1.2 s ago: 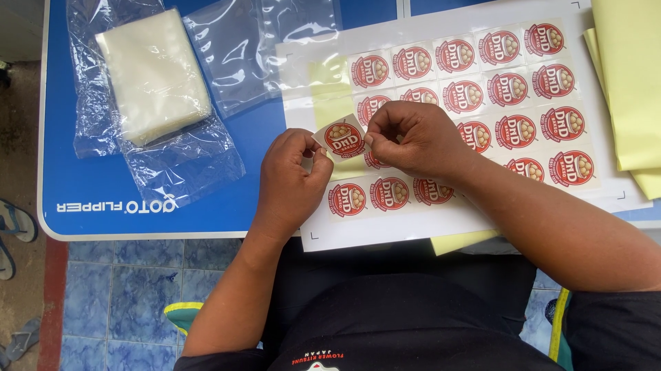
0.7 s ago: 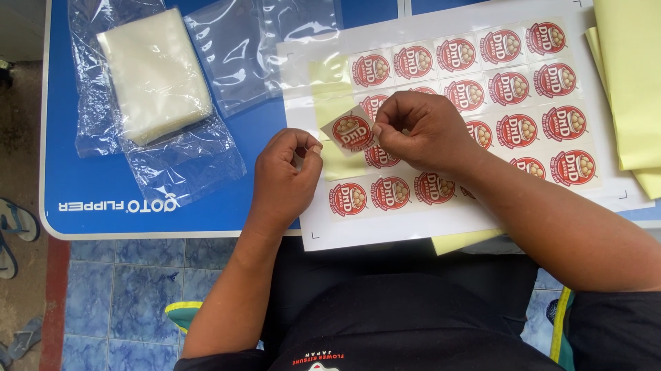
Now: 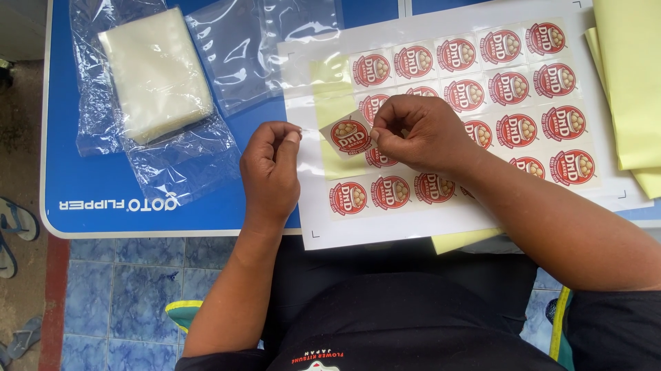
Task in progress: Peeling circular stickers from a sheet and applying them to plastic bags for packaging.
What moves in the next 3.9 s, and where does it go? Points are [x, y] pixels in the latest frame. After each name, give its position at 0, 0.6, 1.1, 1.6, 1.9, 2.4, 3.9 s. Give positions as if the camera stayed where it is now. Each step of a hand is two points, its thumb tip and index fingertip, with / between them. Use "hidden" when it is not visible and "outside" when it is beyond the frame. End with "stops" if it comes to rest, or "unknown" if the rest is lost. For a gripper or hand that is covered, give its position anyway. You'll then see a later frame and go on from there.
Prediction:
red round DnD logo sticker: [349, 136] [349, 138] [348, 143] [348, 145] [347, 148] [352, 134] [354, 120]
left hand: [289, 139]/[301, 137] [303, 138]/[313, 130] [311, 146]/[317, 147] [308, 151]/[315, 151] [310, 151]/[314, 150] [293, 141]/[307, 142] [291, 123]/[281, 113]
right hand: [378, 135]/[378, 139] [379, 137]/[376, 138] [375, 140]/[374, 142] [374, 144]/[374, 146] [373, 143]/[373, 144] [379, 132]/[381, 136] [385, 118]/[383, 122]

